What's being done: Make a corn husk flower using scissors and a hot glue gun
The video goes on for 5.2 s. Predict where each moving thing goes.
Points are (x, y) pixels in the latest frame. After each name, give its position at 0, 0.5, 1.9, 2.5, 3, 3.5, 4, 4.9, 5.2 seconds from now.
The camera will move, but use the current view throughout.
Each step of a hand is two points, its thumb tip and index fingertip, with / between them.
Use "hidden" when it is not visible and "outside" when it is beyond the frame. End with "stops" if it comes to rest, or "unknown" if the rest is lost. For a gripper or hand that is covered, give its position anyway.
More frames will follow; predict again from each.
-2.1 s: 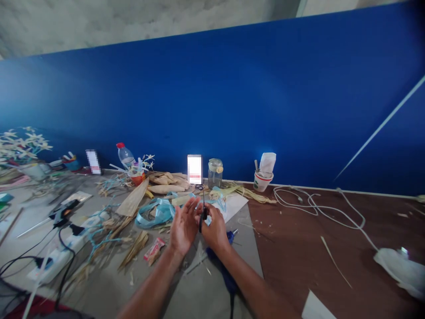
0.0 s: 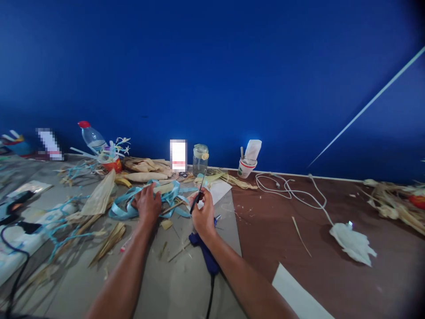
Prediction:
short pale corn husk piece: (164, 188) (170, 190) (183, 193) stops
left hand: (158, 192)/(156, 185) (161, 189)/(163, 185) (171, 189)/(174, 189) (175, 192)/(173, 200) (167, 187)/(168, 194) (177, 192)/(179, 195) (178, 192)/(179, 196) (186, 197)/(188, 198) (184, 198)/(185, 204)

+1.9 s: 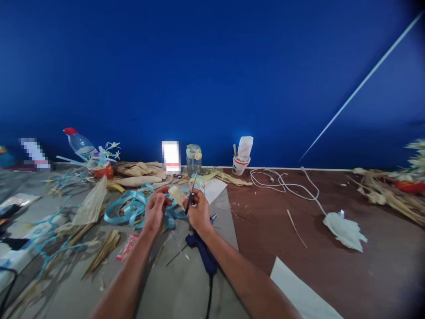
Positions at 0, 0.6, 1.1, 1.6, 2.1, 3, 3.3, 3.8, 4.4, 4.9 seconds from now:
short pale corn husk piece: (177, 195) (175, 198) (178, 196) (175, 198) (175, 198) (173, 196) (171, 199) (169, 202) (171, 201) (174, 196)
left hand: (164, 192)/(168, 191) (168, 194)/(167, 203) (160, 190)/(162, 197) (171, 195)/(173, 197) (171, 194)/(173, 198) (180, 199)/(182, 199) (178, 200)/(180, 205) (170, 195)/(170, 199) (166, 193)/(166, 197) (179, 198)/(178, 199)

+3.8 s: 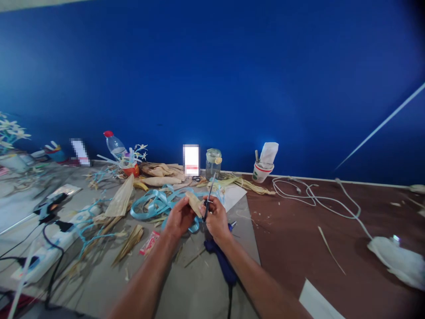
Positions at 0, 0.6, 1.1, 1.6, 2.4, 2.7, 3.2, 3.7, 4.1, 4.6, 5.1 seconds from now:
black-handled scissors: (208, 200) (207, 200) (212, 198) (209, 199) (213, 197) (209, 201) (194, 206) (196, 204) (197, 204) (207, 201) (210, 199)
short pale corn husk piece: (195, 203) (193, 202) (196, 198) (187, 193) (192, 196) (186, 195) (176, 192) (178, 192) (179, 192) (184, 194) (196, 200)
left hand: (190, 196)/(190, 201) (187, 194)/(186, 198) (199, 200)/(198, 201) (191, 196)/(188, 198) (198, 200)/(197, 200) (194, 197)/(192, 199) (186, 194)/(183, 199) (189, 194)/(185, 198) (190, 195)/(186, 198) (192, 197)/(189, 199) (193, 197)/(192, 200)
right hand: (198, 206)/(204, 198) (198, 206)/(203, 199) (203, 202)/(207, 196) (200, 203)/(205, 197) (204, 203)/(209, 195) (201, 204)/(205, 196) (190, 218)/(193, 204) (192, 216)/(196, 202) (193, 215)/(197, 202) (199, 205)/(203, 195) (204, 203)/(207, 195)

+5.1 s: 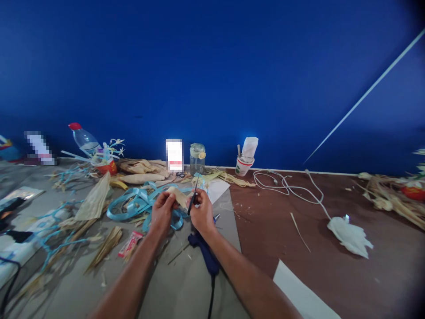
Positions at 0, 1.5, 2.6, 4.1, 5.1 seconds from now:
black-handled scissors: (194, 195) (196, 193) (189, 201) (189, 200) (178, 209)
short pale corn husk piece: (179, 197) (173, 196) (167, 194) (174, 192) (167, 188)
left hand: (176, 194)/(175, 197) (178, 195)/(178, 200) (173, 192)/(173, 200) (175, 195)/(174, 195) (168, 191)/(168, 190)
right hand: (188, 199)/(191, 191) (189, 198)/(192, 189) (183, 207)/(184, 196) (182, 205)/(185, 196) (175, 215)/(175, 210)

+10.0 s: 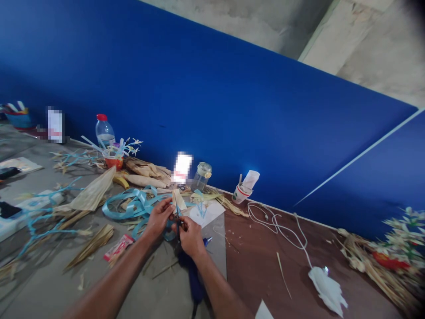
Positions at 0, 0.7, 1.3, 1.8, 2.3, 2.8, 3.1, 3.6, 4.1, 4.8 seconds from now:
black-handled scissors: (179, 219) (178, 219) (177, 221) (176, 221) (179, 219) (182, 218) (182, 218) (189, 217) (193, 213) (190, 214)
short pale corn husk piece: (179, 199) (178, 202) (175, 199) (174, 198) (179, 201) (180, 203) (179, 203) (174, 200) (176, 207) (176, 209)
left hand: (177, 204)/(176, 199) (177, 205)/(174, 195) (172, 203)/(170, 194) (169, 203)/(169, 195) (173, 207)/(174, 197) (176, 210)/(176, 199) (176, 211)/(177, 199) (177, 206)/(175, 200) (181, 207)/(179, 210) (175, 202)/(174, 207)
right hand: (175, 224)/(172, 221) (175, 225)/(172, 222) (170, 224)/(170, 224) (168, 225)/(169, 225) (172, 223)/(172, 224) (175, 220)/(175, 220) (174, 220)/(174, 221) (181, 213)/(182, 213) (184, 215)/(189, 207) (183, 217)/(187, 209)

